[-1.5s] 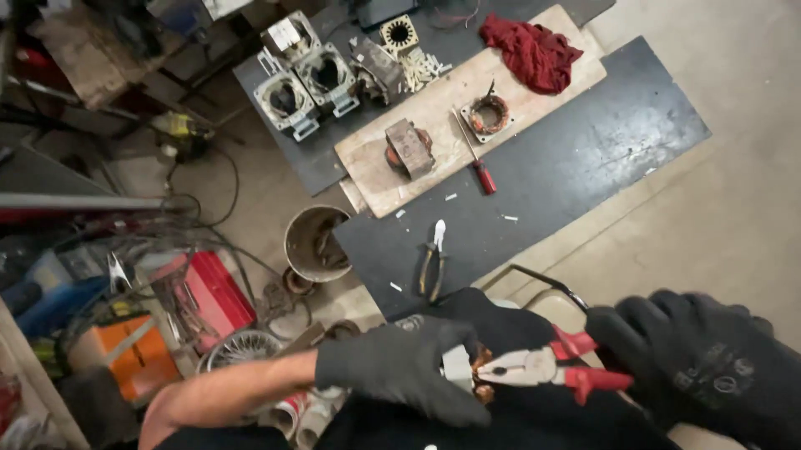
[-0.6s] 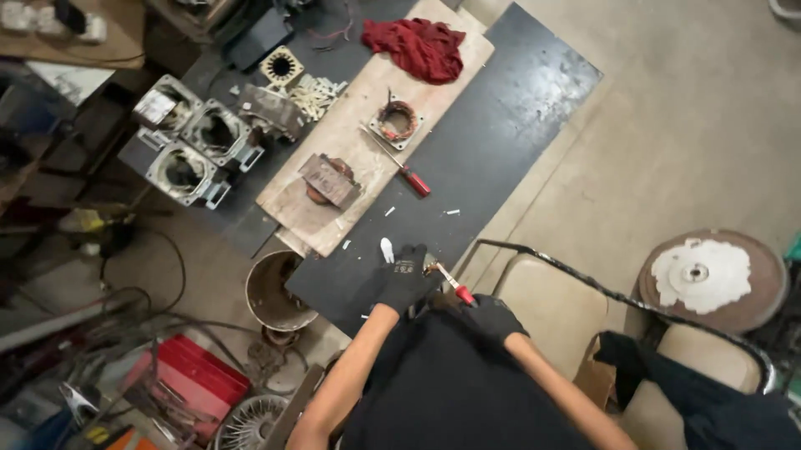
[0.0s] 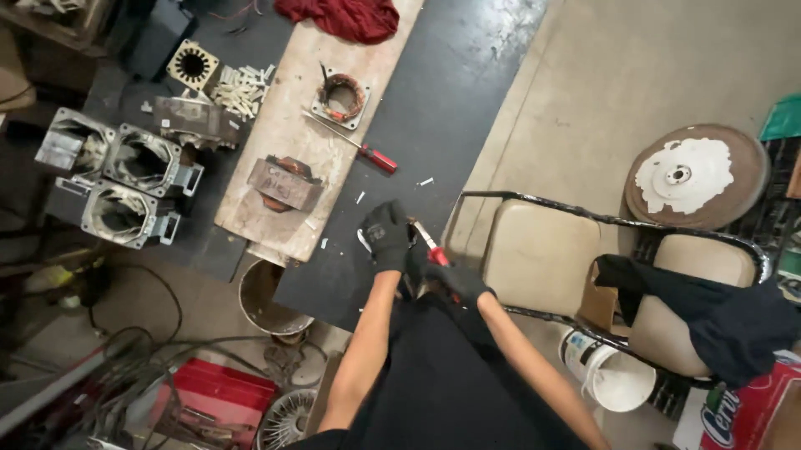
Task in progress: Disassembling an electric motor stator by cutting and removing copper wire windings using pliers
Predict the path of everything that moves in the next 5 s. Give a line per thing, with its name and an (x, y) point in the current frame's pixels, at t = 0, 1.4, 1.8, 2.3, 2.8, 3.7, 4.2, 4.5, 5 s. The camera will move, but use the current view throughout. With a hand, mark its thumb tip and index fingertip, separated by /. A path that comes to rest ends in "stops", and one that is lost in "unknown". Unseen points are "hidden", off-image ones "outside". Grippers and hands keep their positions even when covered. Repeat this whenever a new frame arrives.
red-handled pliers: (434, 250) (433, 272) (466, 276) (463, 242) (453, 242) (453, 238) stops
small round stator with copper windings: (408, 233) (424, 244) (427, 244) (428, 242) (427, 246) (426, 244) (414, 250) stops
left hand: (407, 211)/(401, 220) (397, 220)/(401, 235) (400, 218)/(402, 233) (444, 242)/(429, 233) (425, 232)/(423, 229) (432, 247)/(426, 227) (410, 258)/(414, 234) (421, 239)/(419, 224) (406, 237)/(406, 228)
right hand: (427, 269)/(440, 272) (430, 286)/(435, 273) (459, 287)/(467, 284) (446, 248)/(456, 246) (432, 250)/(437, 243) (434, 248)/(438, 241) (432, 247)/(435, 241) (433, 245)/(435, 241) (437, 250)/(439, 244)

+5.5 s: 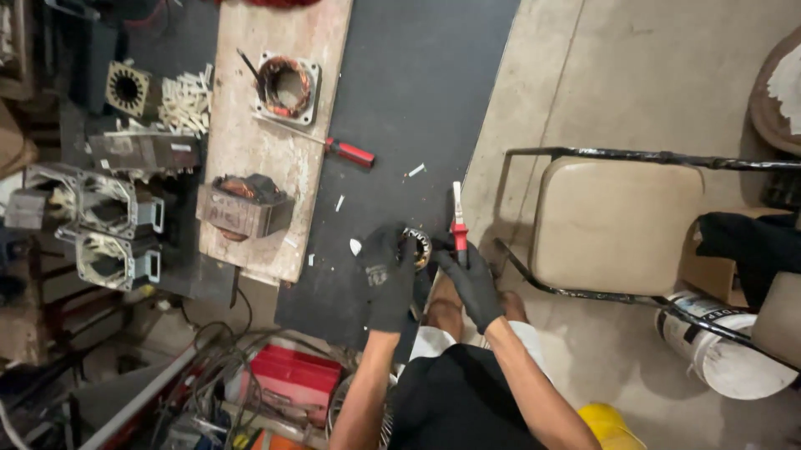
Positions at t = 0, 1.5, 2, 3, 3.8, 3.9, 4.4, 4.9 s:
red-handled pliers: (458, 226) (452, 293) (466, 292) (449, 273) (449, 288) (444, 279) (444, 266) (439, 266)
left hand: (415, 241)/(397, 230) (426, 277)/(406, 248) (422, 280)/(420, 254) (396, 232)/(388, 223) (403, 246)/(388, 231) (400, 243)/(386, 227) (370, 206)/(397, 219) (369, 205)/(386, 220)
right hand: (437, 253)/(445, 239) (468, 335)/(453, 303) (491, 328)/(469, 298) (445, 313)/(443, 295) (437, 298)/(448, 287) (432, 296)/(449, 286) (433, 283)/(447, 283) (436, 284)/(445, 278)

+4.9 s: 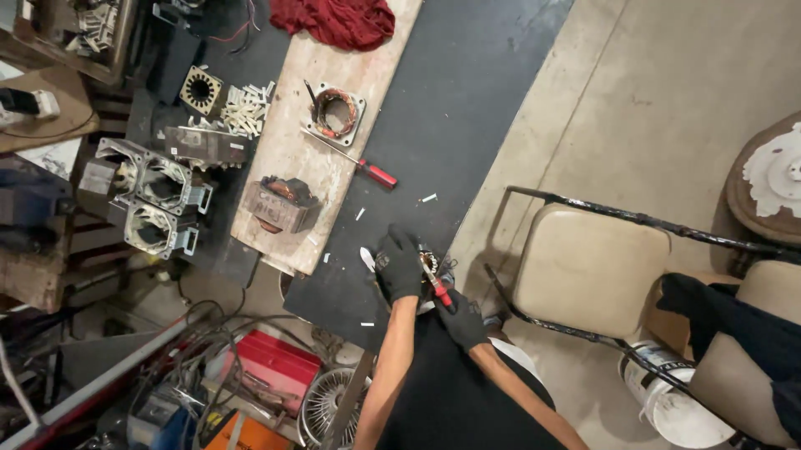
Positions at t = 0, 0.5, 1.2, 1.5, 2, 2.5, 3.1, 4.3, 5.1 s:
red-handled pliers: (439, 288) (438, 293) (437, 292) (449, 296) (525, 443) (552, 328) (426, 260) (491, 328) (560, 407)
small round stator with copper windings: (427, 262) (427, 266) (427, 270) (430, 263) outside (243, 438) (306, 394) (340, 416) (435, 387)
left hand: (393, 229)/(403, 243) (395, 231)/(405, 247) (396, 237)/(404, 252) (409, 237)/(405, 236) outside/(470, 405) (290, 441)/(279, 423) (295, 392)/(301, 372) (342, 403)/(355, 365) (383, 363)/(384, 332)
right hand: (434, 303)/(442, 299) (434, 301)/(441, 295) (431, 307)/(436, 292) (446, 315)/(448, 318) outside/(540, 438) (573, 358)/(550, 332) (427, 279)/(434, 280) (485, 343)/(484, 345) (552, 433)/(551, 401)

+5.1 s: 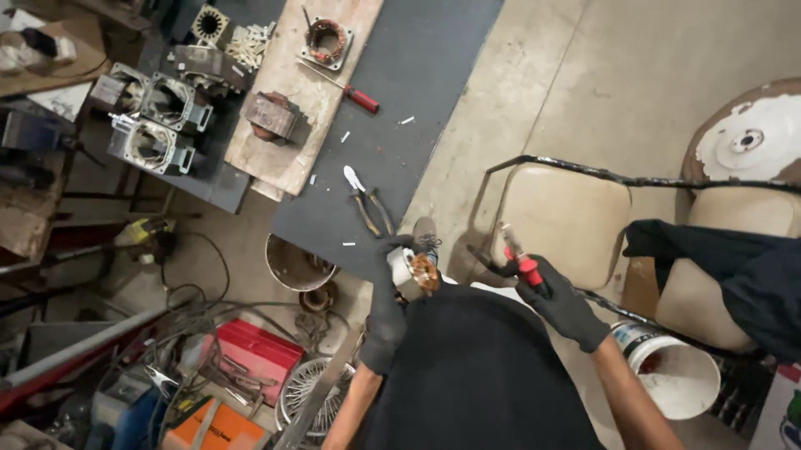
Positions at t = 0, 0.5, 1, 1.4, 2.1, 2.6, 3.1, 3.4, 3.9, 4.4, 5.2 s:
red-handled pliers: (522, 260) (522, 272) (489, 257) (498, 239) (478, 218) (467, 211) (431, 224) (438, 229) (433, 220) (428, 225) (438, 215)
small round stator with copper windings: (412, 274) (442, 283) (418, 226) (411, 224) (402, 222) (400, 202) (393, 194) (416, 201) (400, 187) (396, 190) (388, 177)
left hand: (362, 243)/(365, 229) (431, 250)/(424, 224) (406, 229)/(397, 197) (428, 245)/(400, 220) (431, 238)/(401, 221) (412, 202)/(400, 192) (410, 188)/(396, 187) (417, 167)/(412, 179) (392, 149)/(390, 165) (394, 146)/(391, 165) (388, 155)/(382, 158)
right hand: (515, 280)/(514, 261) (528, 288)/(521, 259) (485, 296)/(477, 257) (496, 272)/(502, 224) (509, 246)/(499, 218) (488, 240)/(489, 199) (434, 238)/(444, 230) (437, 241)/(449, 241) (439, 231)/(445, 230) (431, 237)/(433, 225) (441, 224)/(439, 215)

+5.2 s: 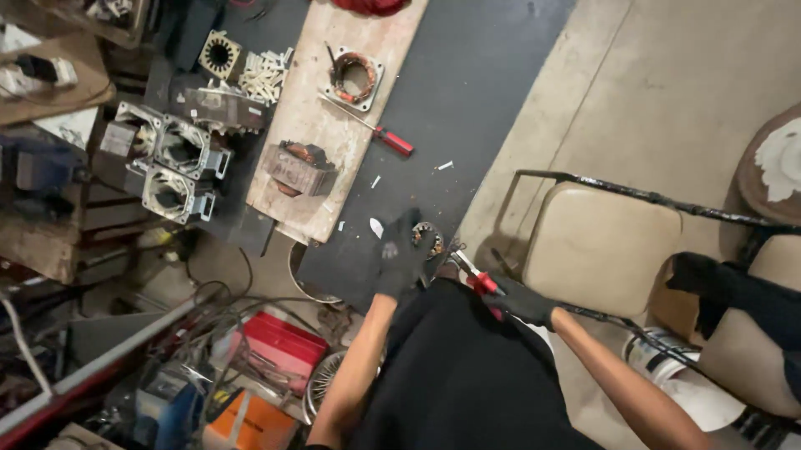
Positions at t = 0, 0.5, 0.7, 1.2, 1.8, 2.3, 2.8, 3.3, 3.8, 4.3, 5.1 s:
red-handled pliers: (478, 279) (468, 275) (465, 279) (467, 280) (465, 290) (477, 273) (481, 272) (481, 263) (483, 258) (481, 251) (472, 247)
small round stator with copper windings: (425, 239) (437, 245) (439, 247) (444, 247) (443, 252) (445, 249) (454, 256) (451, 264) (446, 253) (437, 236) (440, 237)
left hand: (426, 218)/(418, 213) (447, 260)/(437, 221) (443, 258)/(440, 225) (447, 253)/(444, 224) (441, 254)/(443, 228) (440, 257)/(444, 231) (451, 250)/(449, 232) (463, 250)/(450, 232) (457, 247)/(451, 223) (440, 257)/(443, 210) (443, 197)/(435, 207)
right hand: (483, 293)/(478, 275) (474, 295)/(467, 282) (472, 297)/(464, 284) (471, 292)/(466, 289) (466, 311)/(457, 307) (485, 303)/(488, 267) (486, 304)/(491, 255) (492, 276)/(488, 260) (485, 264)/(487, 247) (490, 264)/(485, 243) (484, 254)/(482, 236)

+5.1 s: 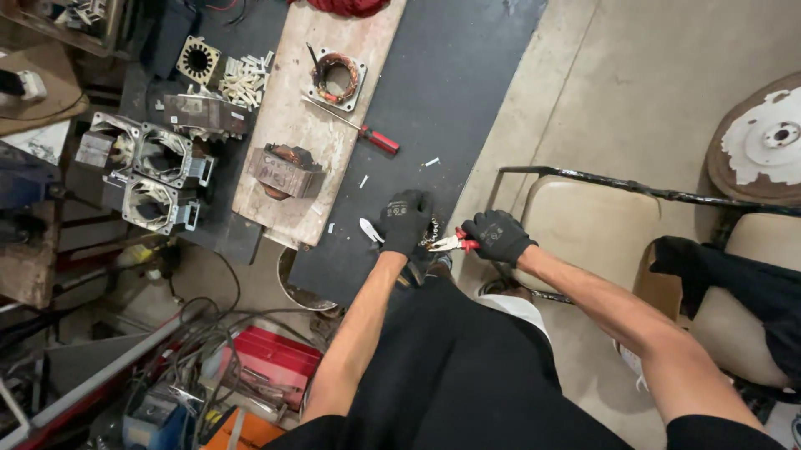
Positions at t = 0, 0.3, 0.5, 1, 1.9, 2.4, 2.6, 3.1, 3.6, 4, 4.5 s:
red-handled pliers: (461, 241) (456, 242) (461, 246) (471, 285) (446, 284) (449, 292) (446, 290) (451, 297) (570, 348) (577, 339) (465, 296)
small round stator with copper windings: (428, 233) (426, 235) (425, 230) (424, 233) (427, 243) (433, 243) (434, 247) (438, 254) (410, 244) (425, 246) (409, 268)
small bundle of copper wire: hidden hidden hidden hidden hidden hidden hidden hidden (561, 296) (560, 286) (433, 262)
left hand: (429, 192)/(421, 203) (428, 196)/(421, 206) (426, 194)/(420, 203) (437, 221)/(424, 222) (420, 238)/(409, 230) (442, 232)/(432, 228) (442, 225)/(432, 237) (434, 226)/(427, 242) (414, 220)/(405, 207) (429, 226)/(414, 221) (435, 277)/(432, 266)
right hand: (472, 248)/(469, 230) (462, 245)/(463, 229) (464, 258)/(466, 243) (466, 305)/(461, 294) (457, 317)/(432, 295) (441, 299)/(436, 307) (439, 304)/(436, 307) (439, 315)/(438, 316) (562, 364)/(557, 373) (557, 354)/(553, 352) (467, 313)/(469, 283)

